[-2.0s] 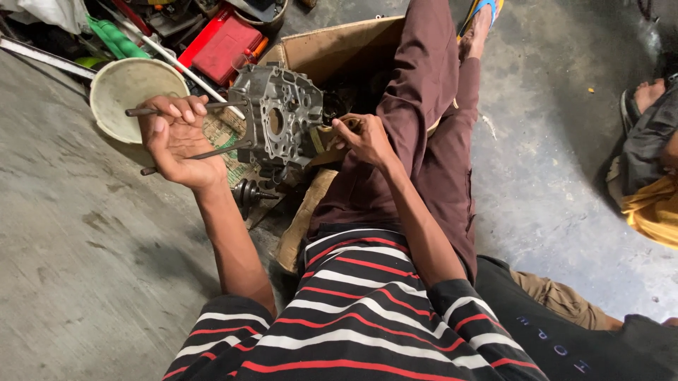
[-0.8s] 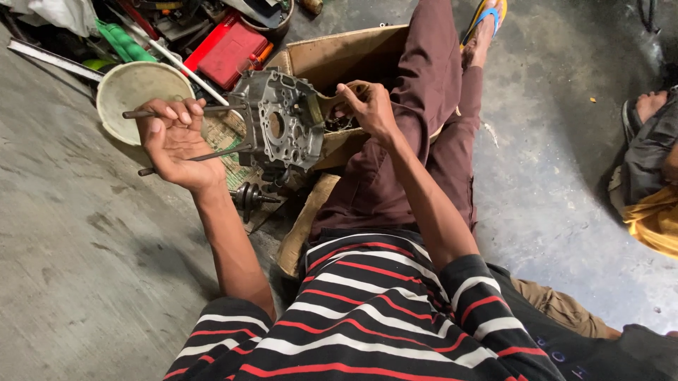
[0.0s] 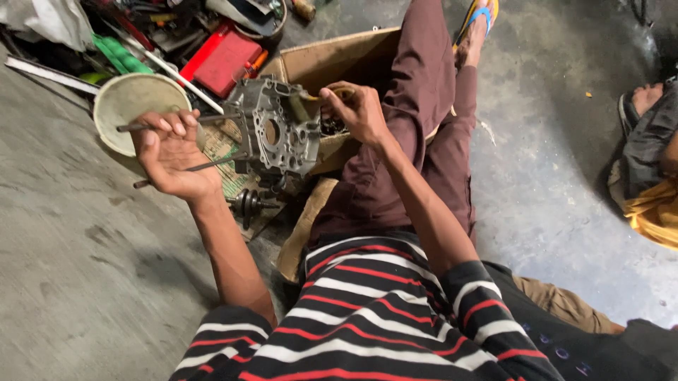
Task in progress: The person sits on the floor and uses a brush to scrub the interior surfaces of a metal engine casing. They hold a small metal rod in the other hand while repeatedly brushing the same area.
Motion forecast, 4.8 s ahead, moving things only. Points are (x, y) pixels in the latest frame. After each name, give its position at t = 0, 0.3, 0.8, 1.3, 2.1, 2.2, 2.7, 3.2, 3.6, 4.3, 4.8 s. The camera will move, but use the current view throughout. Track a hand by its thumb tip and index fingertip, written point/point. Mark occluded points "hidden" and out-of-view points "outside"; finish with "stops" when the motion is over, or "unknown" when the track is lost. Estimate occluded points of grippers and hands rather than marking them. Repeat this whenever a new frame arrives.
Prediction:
flat wooden-handled paintbrush: (315, 101) (322, 112) (329, 129) (331, 132) (329, 141) (332, 139) (328, 136) (315, 120) (319, 144) (317, 131) (307, 134)
left hand: (148, 138)/(164, 129) (148, 137)/(164, 129) (148, 136)/(164, 127) (150, 138)/(166, 129) (158, 136)/(169, 134) (158, 136)/(170, 135) (145, 128)/(159, 127) (146, 122)/(163, 125) (151, 127)/(163, 128) (134, 124)/(153, 121) (134, 124)/(152, 126)
right hand: (321, 94)/(319, 93) (328, 97)/(326, 102) (350, 116)/(343, 120) (339, 117)/(337, 123) (343, 121)/(339, 133) (340, 122)/(337, 131) (339, 123)/(334, 136) (315, 126)/(316, 127) (321, 146)/(320, 141) (330, 143)/(340, 149) (315, 142)/(330, 151)

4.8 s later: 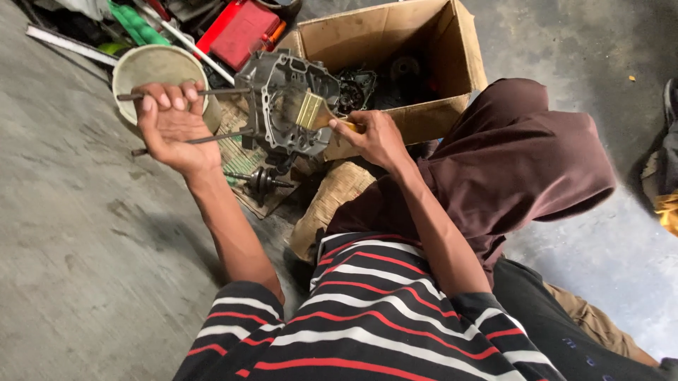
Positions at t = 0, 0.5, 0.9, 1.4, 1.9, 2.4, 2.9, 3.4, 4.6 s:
flat wooden-handled paintbrush: (323, 116) (325, 122) (328, 108) (314, 123) (322, 116) (323, 127) (326, 109) (324, 127) (317, 94)
left hand: (145, 104)/(163, 106) (163, 87)/(179, 92) (168, 71)/(176, 77) (148, 87)/(159, 94) (148, 89)/(159, 95) (139, 92)/(160, 94) (139, 95)/(163, 90) (141, 97)/(164, 92) (149, 98)/(173, 95)
right hand: (331, 126)/(346, 135) (332, 127)/(359, 142) (331, 115)/(355, 135) (317, 133)/(337, 141) (326, 128)/(346, 134) (329, 134)/(350, 140) (330, 126)/(351, 131) (330, 138)/(353, 139) (326, 109)/(346, 112)

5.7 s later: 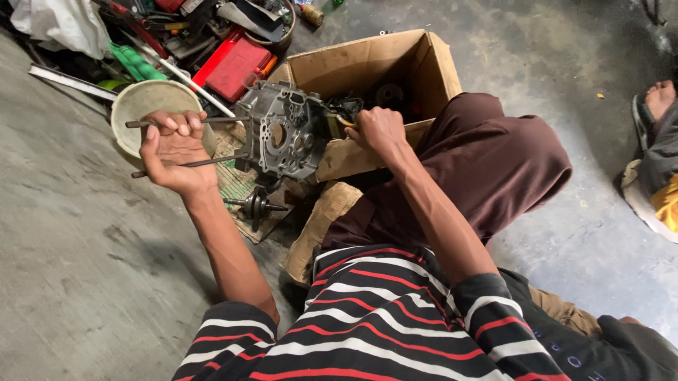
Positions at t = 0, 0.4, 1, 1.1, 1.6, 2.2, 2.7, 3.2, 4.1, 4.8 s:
flat wooden-handled paintbrush: (343, 123) (333, 121) (331, 123) (331, 121) (333, 122) (323, 124) (319, 124) (328, 127) (332, 124) (324, 123)
left hand: (149, 131)/(170, 127) (163, 131)/(183, 126) (162, 133)/(180, 127) (160, 131)/(180, 126) (160, 131)/(177, 125) (154, 132)/(172, 125) stops
right hand: (348, 134)/(364, 130) (340, 130)/(358, 131) (337, 127)/(353, 129) (335, 125)/(353, 126) (334, 124)/(354, 125) (332, 128)/(349, 139) (330, 128)/(348, 144) (331, 130)/(345, 131) (338, 123)/(362, 132) (327, 122)/(339, 136)

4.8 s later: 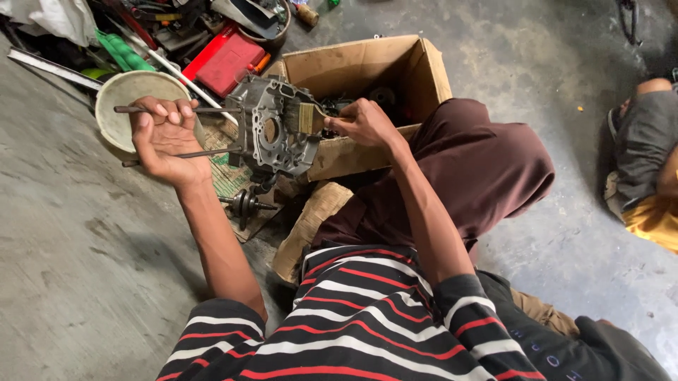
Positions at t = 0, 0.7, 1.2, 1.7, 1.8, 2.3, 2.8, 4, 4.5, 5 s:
right hand: (322, 119)/(334, 134) (329, 129)/(337, 128) (327, 123)/(346, 134) (327, 119)/(341, 128) (324, 119)/(340, 128) (325, 116)/(343, 129) (323, 119)/(341, 130) (326, 122)/(345, 132) stops

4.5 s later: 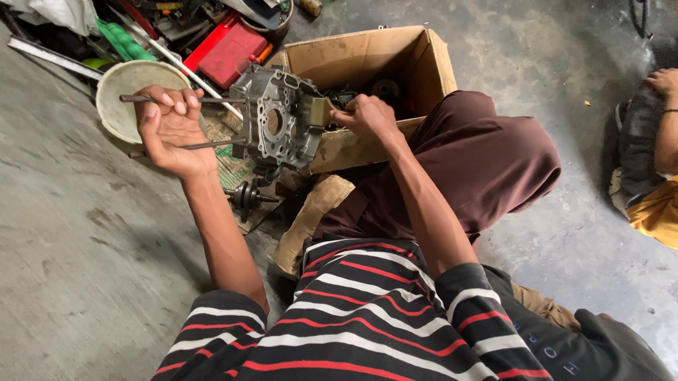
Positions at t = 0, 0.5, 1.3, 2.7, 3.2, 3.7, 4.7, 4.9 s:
flat wooden-handled paintbrush: (328, 113) (332, 115) (322, 108) (324, 105) (320, 123) (321, 130) (328, 110) (329, 112)
right hand: (327, 115)/(346, 124) (331, 116)/(349, 121) (324, 110)/(339, 125) (324, 111)/(345, 126) (324, 127)/(342, 138) (322, 131)/(338, 140) (329, 114)/(346, 123) (328, 114)/(347, 123)

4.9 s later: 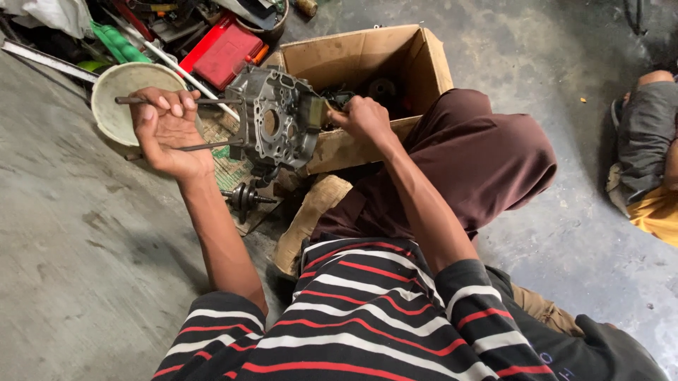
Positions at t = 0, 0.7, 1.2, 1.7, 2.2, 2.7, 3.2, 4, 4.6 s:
right hand: (325, 115)/(345, 123) (329, 119)/(349, 126) (321, 107)/(352, 119) (326, 115)/(343, 126) (328, 119)/(355, 128) (332, 115)/(361, 127) (326, 110)/(350, 128) (320, 109)/(354, 120) (325, 114)/(351, 127)

